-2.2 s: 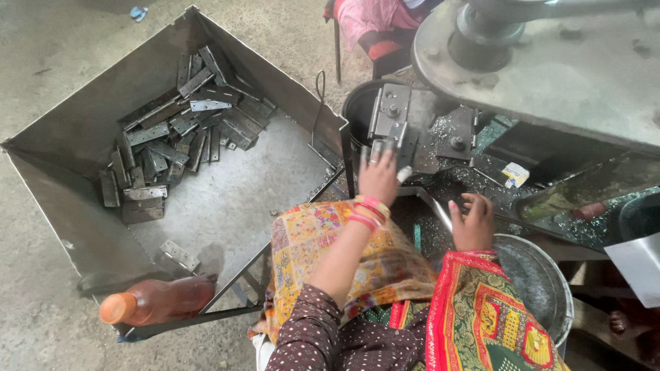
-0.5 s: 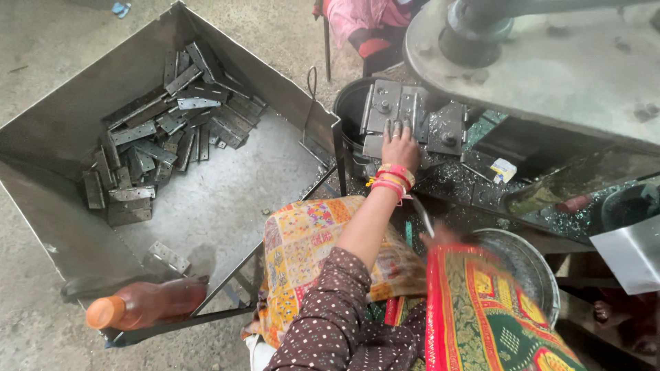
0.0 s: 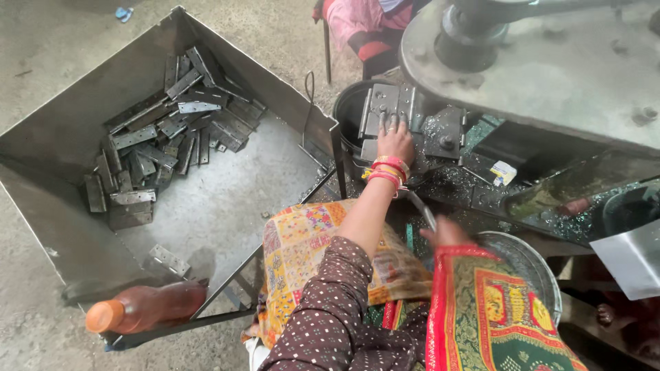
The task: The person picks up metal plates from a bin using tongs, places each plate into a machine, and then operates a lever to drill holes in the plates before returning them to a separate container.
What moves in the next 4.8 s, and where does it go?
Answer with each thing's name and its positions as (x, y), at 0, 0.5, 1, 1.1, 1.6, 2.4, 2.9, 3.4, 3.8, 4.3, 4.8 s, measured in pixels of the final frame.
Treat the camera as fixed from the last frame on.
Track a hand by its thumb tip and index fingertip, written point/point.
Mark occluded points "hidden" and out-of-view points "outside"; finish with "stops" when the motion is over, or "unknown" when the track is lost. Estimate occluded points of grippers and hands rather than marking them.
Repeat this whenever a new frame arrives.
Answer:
two-pronged wire tongs: (307, 109) (307, 109) (285, 72) (242, 103) (287, 211) (231, 204) (166, 202) (124, 177) (155, 199) (188, 235) (134, 212)
bent metal lever handle: (424, 209) (425, 203) (432, 215) (421, 214) (399, 234) (399, 234) hidden hidden hidden hidden hidden
pile of steel hinge plates: (173, 132) (173, 132) (173, 132) (173, 132) (173, 132) (173, 132) (173, 132) (183, 151) (180, 157) (182, 168) (203, 166)
left hand: (405, 139)/(404, 125) (368, 103)/(359, 78) (284, 82)/(291, 64) (247, 122)/(245, 94) (285, 305)/(282, 291) (263, 257)/(243, 244) (211, 221)/(191, 219) (145, 185)/(125, 186) (185, 218)/(162, 211) (230, 255)/(213, 249) (160, 222)/(139, 219)
right hand: (422, 232)/(437, 229) (431, 223)/(446, 214) (440, 225)/(453, 207) (429, 219)/(440, 201) (288, 201)/(283, 204) (233, 228)/(233, 223) (304, 106)/(317, 86) (320, 100)/(327, 88) (317, 99)/(324, 87) stops

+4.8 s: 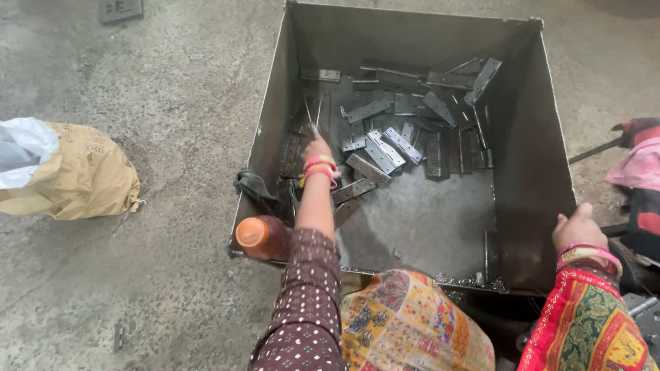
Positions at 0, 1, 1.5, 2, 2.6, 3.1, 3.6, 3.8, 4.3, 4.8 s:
two-pronged wire tongs: (312, 118) (365, 114) (360, 195) (410, 92) (395, 174) (412, 108) (386, 145) (375, 188) (427, 160) (454, 186)
pile of steel hinge plates: (390, 139) (396, 154) (383, 177) (390, 178) (378, 190) (392, 189) (386, 191) (378, 198) stops
left hand: (318, 145)/(309, 126) (367, 135)/(361, 120) (350, 240)/(352, 214) (404, 131)/(401, 105) (384, 211)/(384, 193) (406, 137)/(405, 129) (379, 176)/(376, 164) (360, 230)/(364, 208) (409, 203)/(413, 177) (436, 220)/(445, 196)
right hand: (562, 217)/(585, 217) (559, 222)/(580, 222) (554, 223)/(573, 224) (553, 227)/(574, 226) (550, 229)/(568, 230) (556, 231)/(575, 233) (552, 231)/(570, 232) (552, 234)/(568, 235) (554, 233)/(572, 233) (560, 230)/(577, 232)

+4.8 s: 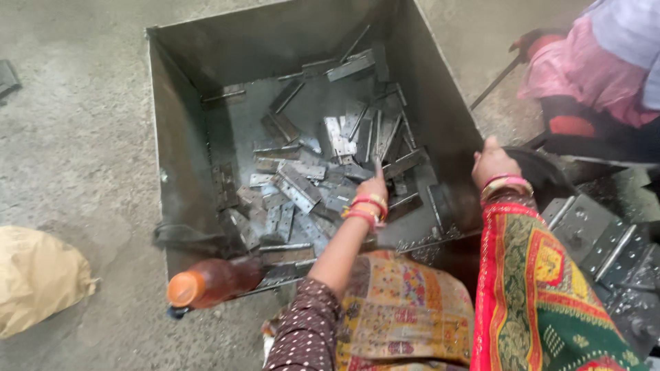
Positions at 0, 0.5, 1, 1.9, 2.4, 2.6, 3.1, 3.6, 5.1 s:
two-pronged wire tongs: (381, 147) (376, 143) (369, 178) (339, 174) (297, 132) (266, 137) (283, 231) (363, 287) hidden
bent metal lever handle: hidden hidden hidden hidden hidden hidden hidden outside (559, 369)
pile of steel hinge plates: (320, 180) (312, 188) (318, 190) (322, 192) (330, 191) (333, 188) (333, 202) (349, 228) (349, 228)
left hand: (376, 185)/(376, 160) (357, 200)/(361, 165) (361, 215)/(362, 187) (340, 214)/(333, 186) (297, 182)/(288, 151) (276, 163)/(259, 144) (291, 267)/(281, 242) (370, 299)/(354, 266) (349, 239)/(359, 218)
right hand: (476, 154)/(490, 151) (473, 158)/(487, 152) (475, 156)/(489, 151) (479, 156)/(494, 151) (482, 156)/(498, 150) (482, 153)/(498, 146) (478, 166)/(503, 136) outside/(474, 361) outside

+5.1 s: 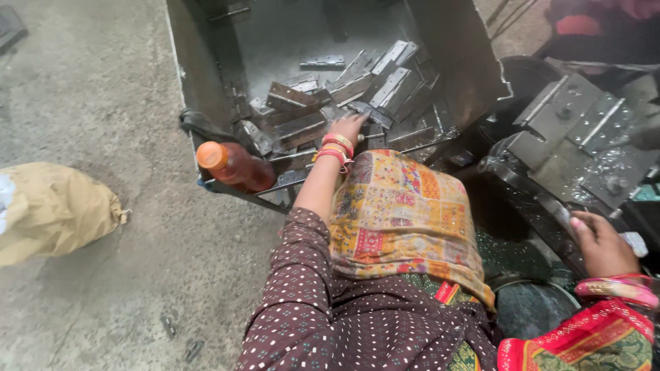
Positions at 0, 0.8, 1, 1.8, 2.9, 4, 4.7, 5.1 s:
bent metal lever handle: (557, 211) (529, 214) (532, 216) (506, 229) (516, 222) (517, 215) (505, 229) (529, 217)
steel hinge plate: (363, 113) (473, 114) (550, 127) (566, 148) (572, 142) (582, 120) (589, 109) (583, 123)
left hand: (359, 136)/(367, 114) (465, 113)/(482, 73) (531, 130)/(564, 110) (544, 173)/(556, 149) (547, 170)/(550, 151) (557, 153)/(560, 136) (564, 136)/(569, 123) (556, 160)/(560, 144)
right hand: (577, 223)/(579, 216) (515, 238)/(534, 241) (515, 236)/(533, 240) (490, 249)/(505, 252) (500, 244)/(518, 246) (503, 234)/(519, 236) (490, 246)/(502, 250) (531, 228)/(555, 230)

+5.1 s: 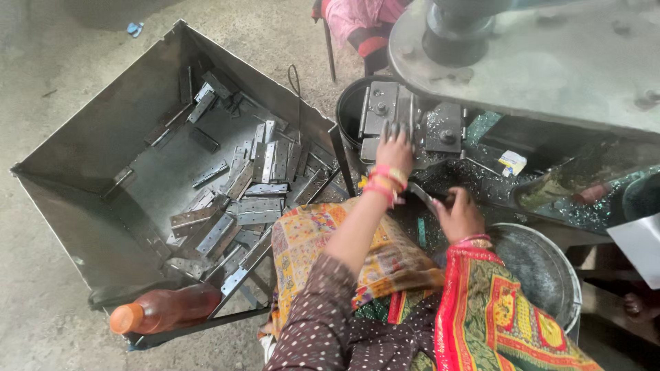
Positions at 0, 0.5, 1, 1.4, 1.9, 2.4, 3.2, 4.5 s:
bent metal lever handle: (424, 197) (424, 201) (426, 202) (425, 198) (426, 211) (427, 217) (428, 203) (426, 203)
steel hinge plate: (406, 113) (404, 139) (401, 136) (405, 138) (408, 135) (408, 124) (408, 118) (407, 110)
left hand: (410, 147)/(406, 134) (400, 170)/(403, 161) (396, 152)/(388, 130) (410, 173)/(406, 149) (406, 167)/(405, 151) (409, 158)/(406, 144) (410, 155)/(409, 143) (415, 144)/(409, 139)
right hand: (433, 203)/(451, 193) (439, 200)/(456, 189) (439, 202)/(454, 192) (436, 205)/(450, 194) (425, 235)/(443, 223) (427, 241)/(441, 239) (426, 230)/(444, 221) (427, 229)/(442, 221)

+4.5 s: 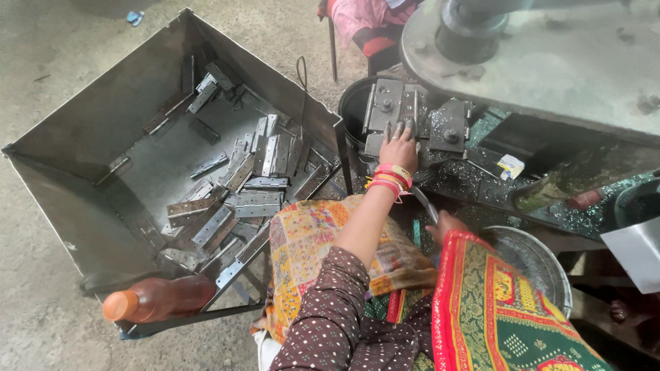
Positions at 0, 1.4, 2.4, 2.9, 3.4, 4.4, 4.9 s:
bent metal lever handle: (426, 204) (423, 204) (428, 206) (428, 213) (436, 200) (441, 200) (427, 200)
steel hinge plate: hidden hidden hidden hidden hidden (246, 198) (269, 189)
left hand: (417, 145)/(412, 140) (411, 139)/(411, 131) (411, 127)/(412, 115) (412, 127)/(412, 123) (284, 177)/(282, 165) (246, 197)/(237, 199) (264, 200)/(264, 197)
right hand: (426, 230)/(441, 223) (425, 230)/(439, 224) (427, 233)/(442, 229) (428, 229)/(441, 228) (446, 204)/(461, 199) (449, 204)/(462, 199) (437, 211)/(451, 202)

